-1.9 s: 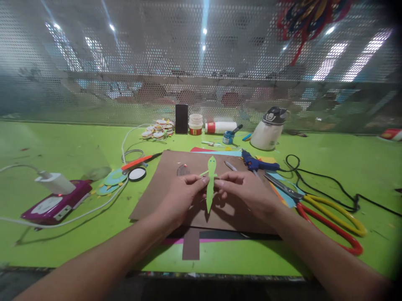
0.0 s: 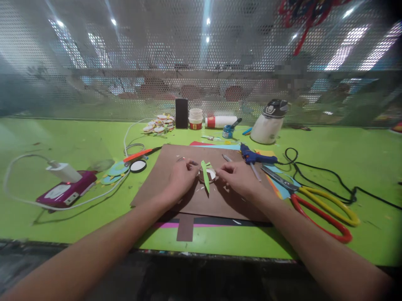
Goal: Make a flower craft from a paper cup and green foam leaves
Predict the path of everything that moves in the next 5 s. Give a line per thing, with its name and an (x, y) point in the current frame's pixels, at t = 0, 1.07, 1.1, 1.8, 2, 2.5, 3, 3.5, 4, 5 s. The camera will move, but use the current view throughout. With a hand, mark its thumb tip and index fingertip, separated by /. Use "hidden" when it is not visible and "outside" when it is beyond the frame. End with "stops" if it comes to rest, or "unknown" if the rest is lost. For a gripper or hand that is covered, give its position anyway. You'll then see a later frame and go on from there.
green foam leaf cutout: (205, 176) (211, 178) (212, 178) (215, 180) (215, 180) (212, 177) (211, 177) (200, 164) (201, 162) (203, 161)
white paper cup base: (208, 174) (212, 176) (213, 177) (215, 180) (215, 180) (212, 177) (212, 178) (201, 163) (202, 161) (205, 162)
left hand: (201, 167)/(200, 168) (212, 184)/(211, 157) (211, 184)/(212, 157) (215, 186)/(221, 163) (212, 185)/(220, 164) (208, 184)/(215, 161) (213, 174)/(212, 166) (203, 163)/(206, 156) (201, 158)/(205, 156) (201, 160)/(202, 161)
right hand: (216, 171)/(219, 181) (223, 158)/(224, 166) (222, 158)/(223, 165) (217, 165)/(223, 169) (216, 166)/(221, 169) (214, 168)/(214, 161) (212, 175)/(210, 162) (203, 175)/(207, 187) stops

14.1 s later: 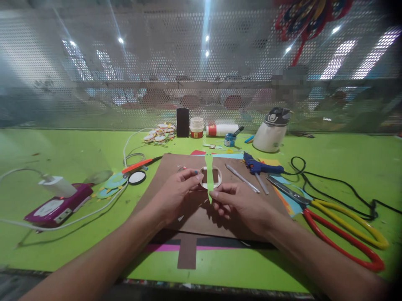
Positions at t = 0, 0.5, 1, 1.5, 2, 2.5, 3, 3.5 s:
green foam leaf cutout: (210, 176) (210, 179) (218, 192) (213, 192) (220, 174) (220, 178) (198, 176) (191, 170)
white paper cup base: (211, 177) (211, 178) (217, 196) (209, 193) (202, 191) (207, 188) stops
left hand: (207, 177)/(207, 176) (208, 177)/(208, 178) (216, 189)/(218, 191) (203, 170)/(211, 182) (192, 181)/(193, 181) (208, 179)/(207, 175) (205, 174)/(201, 177) (194, 165)/(192, 165)
right hand: (207, 192)/(214, 204) (221, 175)/(224, 187) (223, 174)/(225, 179) (223, 174)/(224, 179) (235, 164)/(238, 167) (231, 166)/(232, 169) (217, 179)/(211, 177) (222, 176)/(218, 182)

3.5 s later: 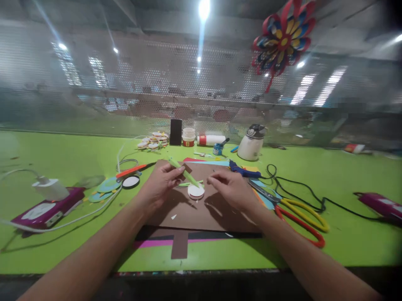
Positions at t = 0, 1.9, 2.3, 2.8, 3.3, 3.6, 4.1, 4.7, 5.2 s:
green foam leaf cutout: (185, 173) (170, 160) (173, 162) (175, 165) (176, 165) (176, 166) (171, 160) (181, 174) (183, 177)
large scissors with red and yellow handles: (286, 209) (218, 208) (212, 210) (208, 212) (208, 212) (209, 213) (210, 215) (242, 239) (236, 237)
left hand: (188, 169)/(185, 169) (174, 157)/(171, 162) (176, 159)/(177, 162) (176, 159)/(177, 163) (176, 160)/(177, 165) (177, 161)/(177, 165) (170, 157)/(168, 159) (182, 169)/(181, 170) (187, 178)/(185, 179)
right hand: (211, 178)/(207, 184) (201, 205)/(204, 195) (196, 209)/(198, 200) (194, 208)/(196, 200) (194, 209)/(196, 201) (191, 210)/(196, 201) (203, 204)/(201, 224) (230, 243)/(227, 230) (222, 238)/(220, 228)

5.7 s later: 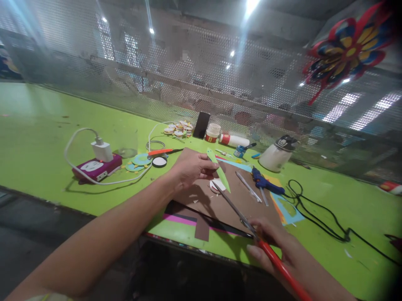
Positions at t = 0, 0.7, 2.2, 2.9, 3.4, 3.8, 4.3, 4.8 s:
green foam leaf cutout: (219, 170) (218, 171) (219, 173) (219, 173) (219, 174) (219, 175) (207, 146) (204, 140)
large scissors with red and yellow handles: (261, 242) (261, 232) (265, 234) (264, 233) (265, 234) (262, 239) (266, 218) (255, 207)
left hand: (223, 167)/(219, 167) (222, 170)/(220, 171) (221, 177)/(220, 175) (221, 178)/(221, 176) (224, 179)/(221, 177) (223, 174)/(220, 173) (207, 144)/(204, 145) (208, 138)/(205, 139)
right hand: (248, 245)/(242, 232) (244, 228)/(242, 225) (250, 237)/(242, 228) (251, 235)/(246, 229) (247, 233)/(249, 237) (247, 241)/(243, 233) (252, 217)/(247, 213) (248, 200)/(235, 196)

